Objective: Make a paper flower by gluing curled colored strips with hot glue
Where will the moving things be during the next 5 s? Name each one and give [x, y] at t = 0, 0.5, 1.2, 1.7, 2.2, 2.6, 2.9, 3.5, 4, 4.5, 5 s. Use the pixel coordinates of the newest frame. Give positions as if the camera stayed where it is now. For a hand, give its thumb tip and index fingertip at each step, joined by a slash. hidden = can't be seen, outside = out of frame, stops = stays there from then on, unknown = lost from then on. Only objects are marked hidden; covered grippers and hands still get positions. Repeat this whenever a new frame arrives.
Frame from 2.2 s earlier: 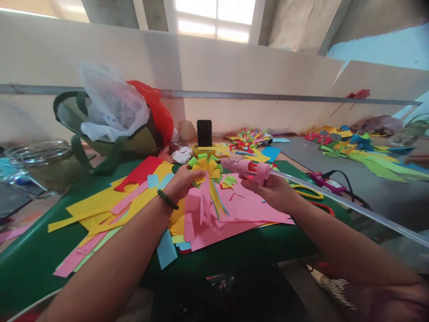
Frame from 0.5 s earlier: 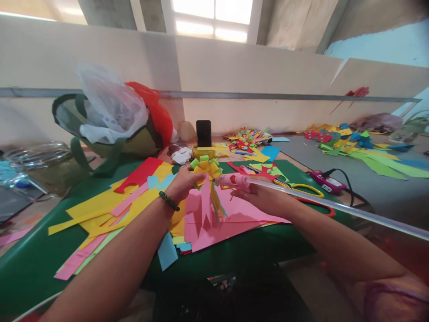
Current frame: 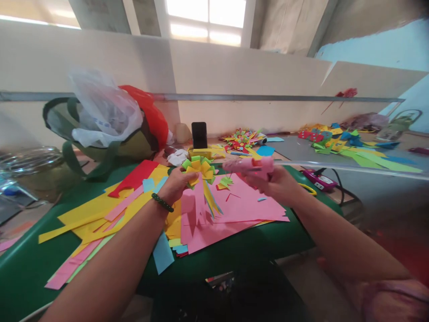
yellow-green paper flower with tails: [199, 169] [196, 164] [198, 167] [198, 169] [199, 171] [200, 172] [202, 175] [206, 176] [205, 175] [200, 165] [201, 165]
pink hot glue gun: [252, 166] [289, 153] [285, 162] stops
small green paper loop: [226, 181] [226, 181] [226, 181] [225, 182] [227, 175] [212, 164] [211, 170] [212, 174] hidden hidden hidden
left hand: [203, 175]/[198, 171] [199, 171]/[196, 166] [202, 172]/[196, 167] [202, 176]/[199, 171] [202, 177]/[198, 174] [203, 179]/[202, 173] [205, 180]/[205, 174] [211, 182]/[209, 176] [209, 182]/[209, 174] [206, 172]/[202, 165] [207, 171]/[203, 165]
right hand: [242, 177]/[238, 180] [281, 155]/[287, 166] [282, 170]/[293, 177] [230, 180]/[230, 182] [227, 178]/[233, 179] [217, 168]/[217, 167] [214, 173]/[213, 175] [214, 174]/[211, 178] [211, 174]/[210, 168] [206, 172]/[206, 161] [206, 171]/[206, 163]

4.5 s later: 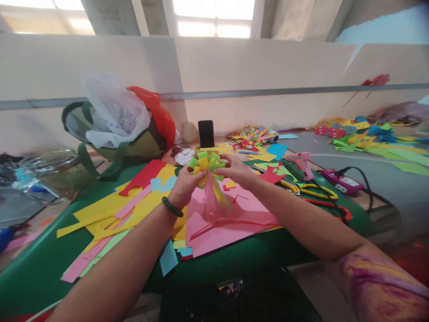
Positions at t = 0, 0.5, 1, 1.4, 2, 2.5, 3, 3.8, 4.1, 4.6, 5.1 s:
yellow-green paper flower with tails: [206, 165] [207, 164] [208, 164] [207, 164] [208, 165] [206, 163] [204, 164] [207, 164] [207, 161] [213, 158] [239, 136]
left hand: [212, 172]/[208, 165] [213, 171]/[209, 164] [216, 171]/[210, 165] [213, 170]/[209, 163] [215, 171]/[210, 162] [213, 168]/[208, 163] [209, 168]/[203, 162] [214, 172]/[205, 161] [213, 170]/[210, 167] [211, 166]/[207, 170] [149, 139]/[159, 147]
right hand: [213, 171]/[212, 159] [212, 170]/[213, 162] [211, 168]/[212, 160] [212, 170]/[212, 158] [211, 169]/[211, 156] [212, 170]/[212, 156] [221, 149]/[224, 142] [212, 171]/[210, 155] [213, 166]/[212, 153] [221, 163]/[219, 148] [245, 142]/[242, 133]

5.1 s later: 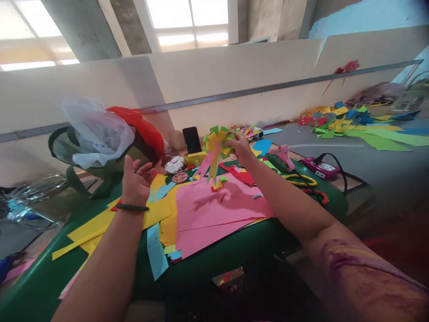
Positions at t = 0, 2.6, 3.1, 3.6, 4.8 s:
yellow-green paper flower with tails: [218, 140] [188, 176] stops
pink hot glue gun: [282, 155] [223, 176] [217, 182] [212, 186] [210, 187]
left hand: [133, 156]/[144, 161] [189, 182]/[188, 178] [189, 183]/[187, 180] [189, 184]/[187, 182] [187, 184]/[183, 183]
right hand: [224, 146]/[221, 137] [213, 191]/[211, 190] unknown

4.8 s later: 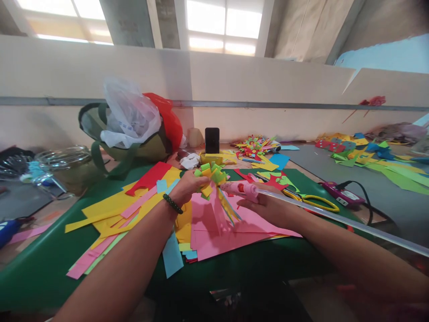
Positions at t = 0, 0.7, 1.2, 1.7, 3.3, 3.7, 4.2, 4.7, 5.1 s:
yellow-green paper flower with tails: [211, 175] [204, 170] [198, 166] [183, 165] [191, 167] [193, 164] [196, 165] [198, 164] [201, 165]
pink hot glue gun: [243, 190] [285, 158] [297, 166] [303, 171] stops
small light blue paper loop: hidden [228, 177] [228, 177] [228, 177] [219, 170] [227, 163] [227, 161] [219, 166] [215, 171]
left hand: [212, 181]/[207, 179] [207, 175]/[203, 173] [200, 172]/[197, 169] [189, 171]/[187, 167] [191, 174]/[191, 165] [195, 170]/[192, 163] [200, 169]/[193, 161] [201, 169]/[194, 161] [204, 170]/[198, 160]
right hand: [237, 202]/[228, 192] [267, 167]/[262, 169] unknown

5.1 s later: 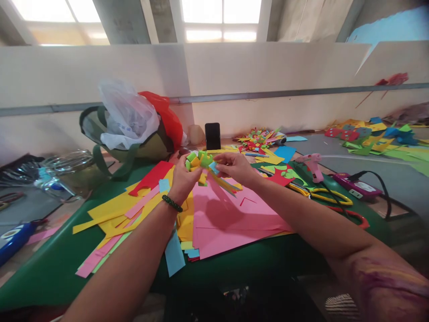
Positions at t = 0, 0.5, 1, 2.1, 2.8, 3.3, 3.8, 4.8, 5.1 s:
yellow-green paper flower with tails: [200, 162] [198, 162] [201, 163] [204, 163] [206, 164] [207, 165] [207, 165] [209, 163] [212, 158]
left hand: [203, 167]/[197, 158] [199, 166]/[192, 159] [203, 168]/[196, 160] [208, 170]/[202, 159] [209, 169]/[203, 160] [210, 171]/[204, 159] [209, 169]/[201, 158] [213, 169]/[202, 155] [215, 168]/[212, 164]
right hand: [214, 168]/[211, 161] [222, 172]/[221, 167] [219, 173]/[220, 169] [213, 170]/[218, 170] [213, 170]/[214, 163] [214, 173]/[213, 163] [214, 162]/[219, 164] [215, 172]/[213, 164] [214, 166]/[217, 158]

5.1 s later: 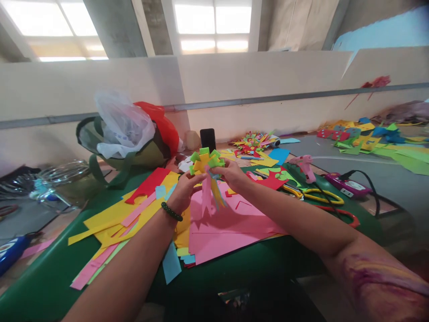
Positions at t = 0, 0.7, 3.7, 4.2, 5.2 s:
yellow-green paper flower with tails: [206, 164] hidden [212, 192] stops
pink hot glue gun: [304, 165] [304, 165] [240, 189] [248, 177] [268, 150]
right hand: [209, 172]/[211, 163] [215, 156]/[217, 152] [236, 199]/[238, 197] unknown

